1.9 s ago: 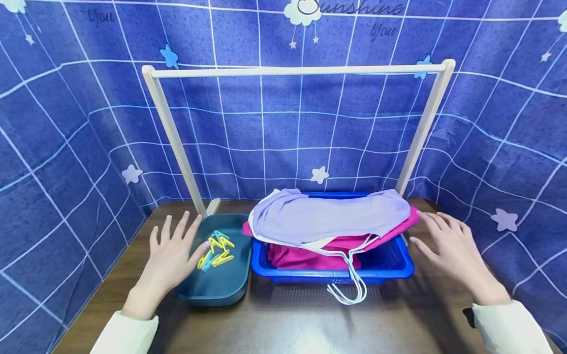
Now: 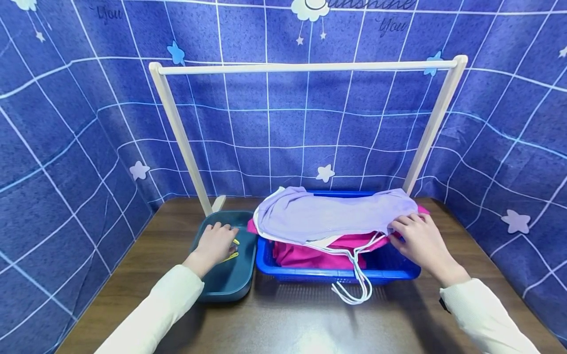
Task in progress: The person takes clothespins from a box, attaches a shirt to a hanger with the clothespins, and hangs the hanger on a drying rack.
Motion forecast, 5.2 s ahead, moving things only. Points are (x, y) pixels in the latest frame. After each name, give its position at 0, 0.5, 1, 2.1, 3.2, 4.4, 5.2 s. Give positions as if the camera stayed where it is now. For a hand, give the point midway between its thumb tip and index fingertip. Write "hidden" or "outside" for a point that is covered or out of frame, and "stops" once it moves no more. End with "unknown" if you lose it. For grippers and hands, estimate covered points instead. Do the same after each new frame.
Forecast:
yellow clothespin: (230, 257) (235, 255) (234, 254) (229, 237) (236, 237) (264, 188) (285, 195)
left hand: (231, 241) (230, 249) (229, 252) (230, 256) (231, 229) (260, 189) (275, 193)
right hand: (384, 233) (386, 226) (387, 217) (384, 201) (382, 194) stops

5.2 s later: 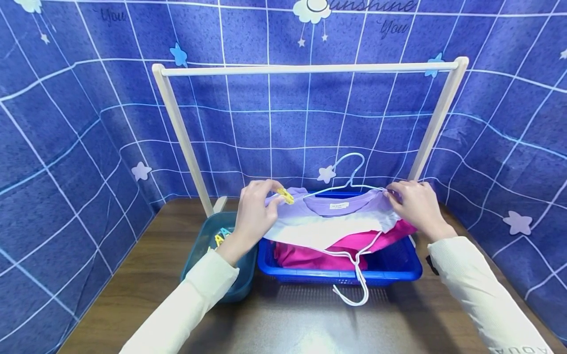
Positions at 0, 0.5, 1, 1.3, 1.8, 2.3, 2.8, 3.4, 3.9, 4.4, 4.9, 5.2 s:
left hand: (276, 194) (277, 194) (277, 196) (278, 197) (275, 194) (250, 202) (236, 214) (236, 233) (236, 236) (237, 240) stops
right hand: (380, 192) (381, 192) (381, 193) (381, 193) (381, 192) (381, 193) (382, 193) (386, 194) (390, 195) stops

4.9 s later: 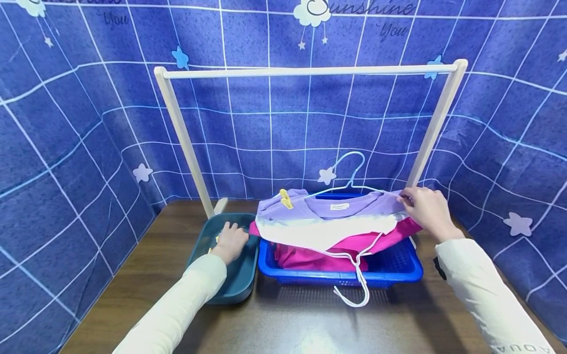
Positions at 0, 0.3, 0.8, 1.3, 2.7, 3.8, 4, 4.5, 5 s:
yellow clothespin: hidden hidden hidden hidden (242, 240) (248, 196) (253, 188) (273, 173) (304, 180)
left hand: (236, 245) (235, 245) (233, 245) (237, 244) (239, 236) (244, 196) (249, 189) (270, 175) (301, 182)

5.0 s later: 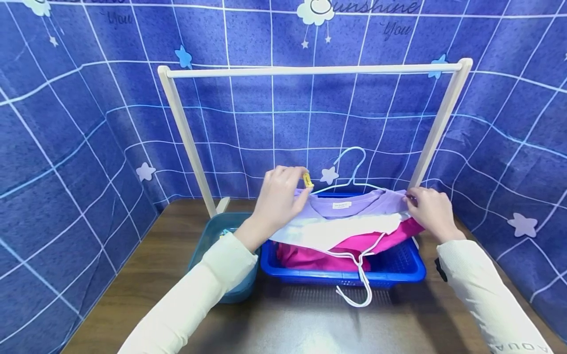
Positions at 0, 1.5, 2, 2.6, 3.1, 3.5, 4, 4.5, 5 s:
yellow clothespin: (307, 179) (382, 204) (393, 202) hidden hidden hidden hidden hidden (400, 189)
left hand: (303, 182) (376, 205) (387, 198) (393, 192) (394, 189) (397, 194) (399, 194) (396, 196) (385, 192)

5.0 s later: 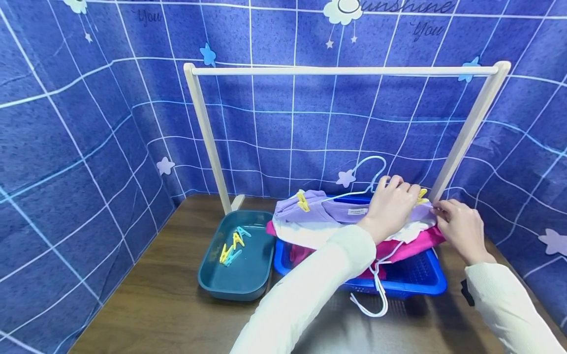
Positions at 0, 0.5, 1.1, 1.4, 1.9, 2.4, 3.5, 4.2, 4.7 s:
purple T-shirt on a light blue hanger: (353, 212) (350, 213) (336, 211) (371, 211) (355, 212) (355, 212) (356, 212) (358, 205) (362, 194)
yellow clothespin: (303, 202) (303, 202) (303, 202) (303, 202) (303, 202) (303, 202) (303, 202) (305, 186) (307, 169)
yellow clothespin: (423, 196) (419, 196) (419, 196) (419, 196) (419, 196) (419, 196) (419, 196) (423, 192) (428, 181)
left hand: (407, 198) (399, 204) (382, 215) (364, 211) (325, 199) (294, 193) (278, 211) (279, 198) (281, 179)
right hand: (428, 209) (429, 209) (427, 207) (426, 207) (425, 206) (425, 206) (425, 208) (433, 206) (438, 196)

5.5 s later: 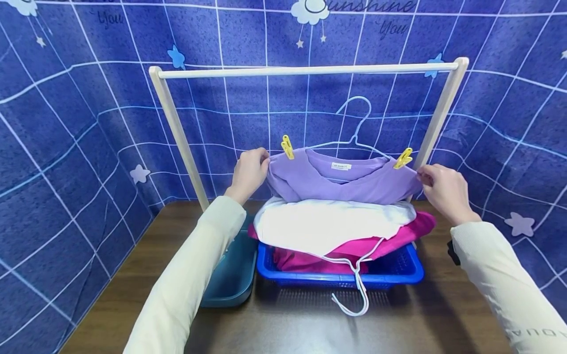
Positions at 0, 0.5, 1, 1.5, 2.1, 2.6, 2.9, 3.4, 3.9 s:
purple T-shirt on a light blue hanger: (342, 181) (344, 175) (347, 170) (348, 166) (347, 165) (347, 167) stops
yellow clothespin: (287, 148) (290, 135) (292, 122) (294, 109) (294, 106) (292, 111) (293, 119) (297, 118) (300, 116)
yellow clothespin: (404, 158) (406, 147) (411, 138) (413, 129) (413, 128) (411, 131) (409, 136) stops
left hand: (263, 158) (265, 147) (267, 134) (266, 120) (266, 117) (266, 123) (267, 132) (268, 137) (262, 150)
right hand: (415, 177) (418, 167) (422, 160) (424, 154) (425, 152) (424, 155) (422, 158) (424, 162) (425, 164)

